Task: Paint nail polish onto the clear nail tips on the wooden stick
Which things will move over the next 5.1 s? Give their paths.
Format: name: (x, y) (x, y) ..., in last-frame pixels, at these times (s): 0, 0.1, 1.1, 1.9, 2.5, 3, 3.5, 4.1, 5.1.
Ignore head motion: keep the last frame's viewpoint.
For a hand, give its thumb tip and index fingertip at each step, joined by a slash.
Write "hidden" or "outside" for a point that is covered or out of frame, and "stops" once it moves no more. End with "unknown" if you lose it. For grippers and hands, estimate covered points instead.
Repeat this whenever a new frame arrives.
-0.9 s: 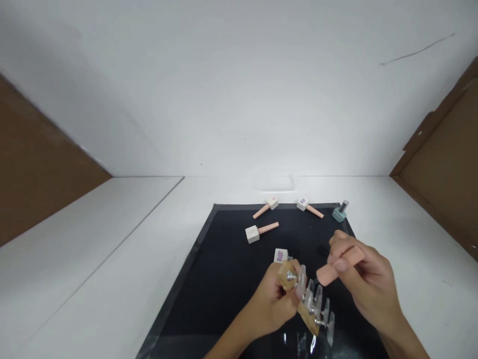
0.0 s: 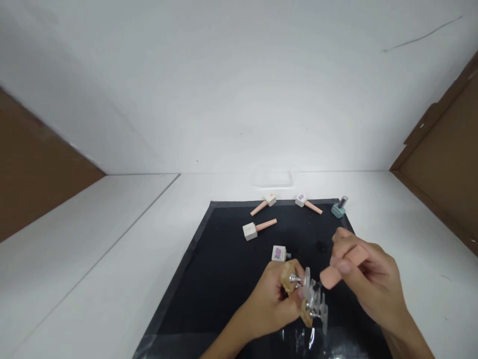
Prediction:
wooden stick with clear nail tips: (302, 297) (303, 298) (302, 298) (305, 305) (303, 307) (302, 301) (305, 299) (307, 315) (304, 298)
pink polish cap with brush: (344, 267) (335, 278) (339, 260) (330, 276) (330, 273) (344, 272) (341, 260) (341, 259) (337, 276)
left hand: (318, 286)/(296, 296) (318, 286)/(295, 296) (320, 289)/(298, 295) (294, 281)/(290, 286) (290, 282)/(289, 288) (302, 290)/(291, 291) (305, 293)/(297, 292) (292, 290)/(294, 294) (316, 293)/(299, 293)
right hand: (325, 260)/(342, 291) (322, 262)/(340, 293) (324, 254)/(339, 285) (335, 273)/(321, 277) (336, 272)/(321, 275) (342, 271)/(331, 281) (339, 261)/(334, 279) (343, 260)/(331, 268) (330, 262)/(338, 288)

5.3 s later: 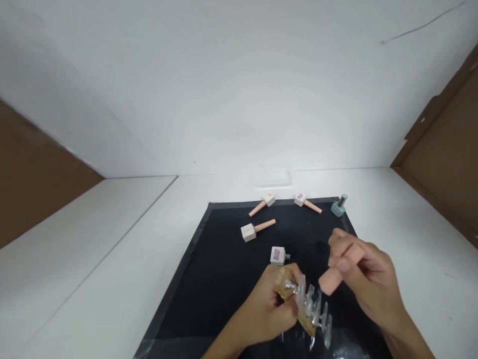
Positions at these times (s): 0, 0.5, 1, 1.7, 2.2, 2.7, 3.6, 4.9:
pink polish cap with brush: (341, 269) (338, 261) (333, 270) (337, 264) (340, 278) (341, 280) (342, 266) (341, 281)
left hand: (309, 300)/(295, 300) (301, 304)/(299, 305) (300, 309)/(300, 307) (299, 306)/(298, 303) (311, 300)/(297, 298) (302, 287)/(293, 294) (300, 281)/(291, 286) (297, 280)/(289, 288)
right hand: (325, 254)/(337, 287) (323, 252)/(341, 287) (321, 252)/(338, 285) (325, 252)/(342, 281) (339, 267)/(335, 288) (343, 271)/(331, 284) (340, 267)/(331, 285) (340, 274)/(328, 281)

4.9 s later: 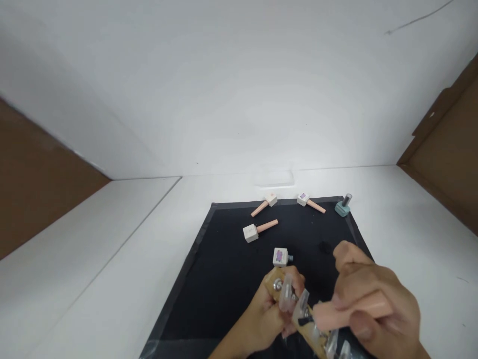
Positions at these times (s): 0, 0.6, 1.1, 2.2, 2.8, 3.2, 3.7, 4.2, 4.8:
wooden stick with clear nail tips: (309, 329) (298, 335) (297, 338) (330, 305) (339, 323) (371, 343) (357, 344) hidden hidden
pink polish cap with brush: (351, 310) (338, 297) (340, 302) (388, 288) (404, 305) (429, 331) (401, 326) outside hidden
uncapped white polish bottle with purple label: (280, 256) (280, 256) (280, 256) (280, 256) (280, 256) (280, 256) (280, 256) (288, 261) (263, 271)
left hand: (297, 300)/(290, 303) (285, 296)/(284, 302) (284, 301)/(283, 304) (316, 298)/(312, 289) (335, 331)/(315, 301) (293, 321)/(287, 275) (275, 293)/(281, 251) (306, 320)/(294, 288) outside/(271, 307)
right hand: (350, 305)/(334, 307) (344, 302)/(330, 301) (348, 303)/(330, 297) (372, 357)/(379, 294) (383, 350)/(401, 321) outside/(423, 346) outside/(385, 339) outside/(462, 327) unknown

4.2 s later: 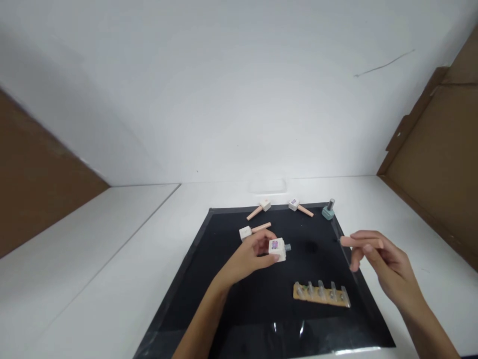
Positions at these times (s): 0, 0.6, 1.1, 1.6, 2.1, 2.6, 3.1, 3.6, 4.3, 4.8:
wooden stick with clear nail tips: (321, 295) (321, 295) (321, 295) (321, 295) (321, 295) (321, 295) (321, 295) (320, 273) (258, 244) (247, 260)
pink polish cap with brush: (361, 242) (288, 260) (271, 270) (267, 266) (270, 264) (289, 262) (355, 272) (362, 279) (335, 256) (339, 197)
uncapped white polish bottle with purple label: (277, 249) (257, 250) (253, 251) (252, 251) (252, 252) (252, 248) (278, 248) (278, 252) (275, 243) (275, 243)
left hand: (282, 258)/(276, 246) (240, 243)/(261, 243) (231, 243)/(255, 243) (231, 241)/(254, 242) (231, 240)/(255, 242) (233, 235)/(256, 236) (276, 251)/(277, 245) (272, 256)/(275, 236) (254, 246)/(262, 250) (256, 239)/(257, 247)
right hand: (361, 245)/(348, 244) (292, 263)/(275, 259) (275, 278)/(250, 264) (269, 276)/(246, 261) (272, 274)/(255, 270) (300, 271)/(278, 258) (343, 299)/(341, 273) (346, 290)/(350, 284) (314, 278)/(328, 259) (338, 201)/(332, 201)

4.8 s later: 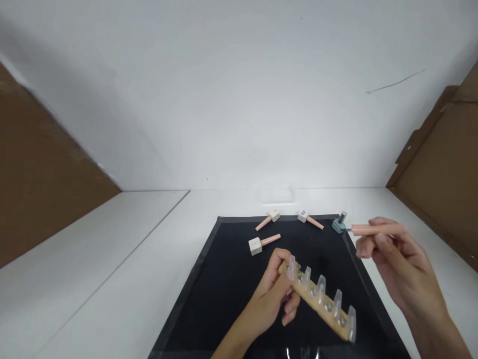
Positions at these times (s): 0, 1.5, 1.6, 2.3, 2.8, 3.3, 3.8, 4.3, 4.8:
wooden stick with clear nail tips: (317, 302) (313, 284) (312, 283) (315, 278) (318, 276) stops
pink polish cap with brush: (376, 229) (325, 247) (328, 253) (325, 252) (327, 258) (331, 257) (331, 251) (329, 253) (326, 259)
left hand: (293, 266)/(290, 271) (304, 269)/(299, 277) (305, 270)/(300, 277) (311, 270)/(307, 277) (314, 271)/(310, 278) (315, 273)/(311, 279) stops
right hand: (376, 234)/(367, 232) (315, 248)/(321, 266) (315, 253)/(321, 268) (314, 253)/(323, 266) (316, 254)/(329, 268) stops

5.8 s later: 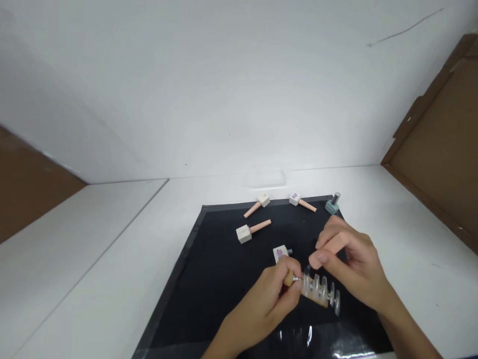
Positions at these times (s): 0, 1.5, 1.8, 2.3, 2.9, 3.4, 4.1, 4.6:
wooden stick with clear nail tips: (311, 290) (295, 328) (295, 326) (293, 321) (290, 326) (289, 336) (297, 333) (308, 326)
pink polish cap with brush: (329, 250) (327, 267) (327, 268) (327, 274) (325, 274) (338, 260) (330, 272) (341, 259)
left hand: (298, 282)/(297, 286) (289, 280)/(281, 284) (290, 279)/(283, 284) (290, 272)/(283, 280) (281, 276)/(283, 284) (276, 291)/(280, 292) (288, 292)/(286, 295) (301, 287)/(293, 291)
right hand: (314, 250)/(324, 270) (316, 273)/(319, 273) (315, 277)/(323, 278) (316, 275)/(321, 283) (315, 275)/(319, 282) (321, 268)/(324, 272) (326, 271)/(324, 276) (331, 265)/(331, 282)

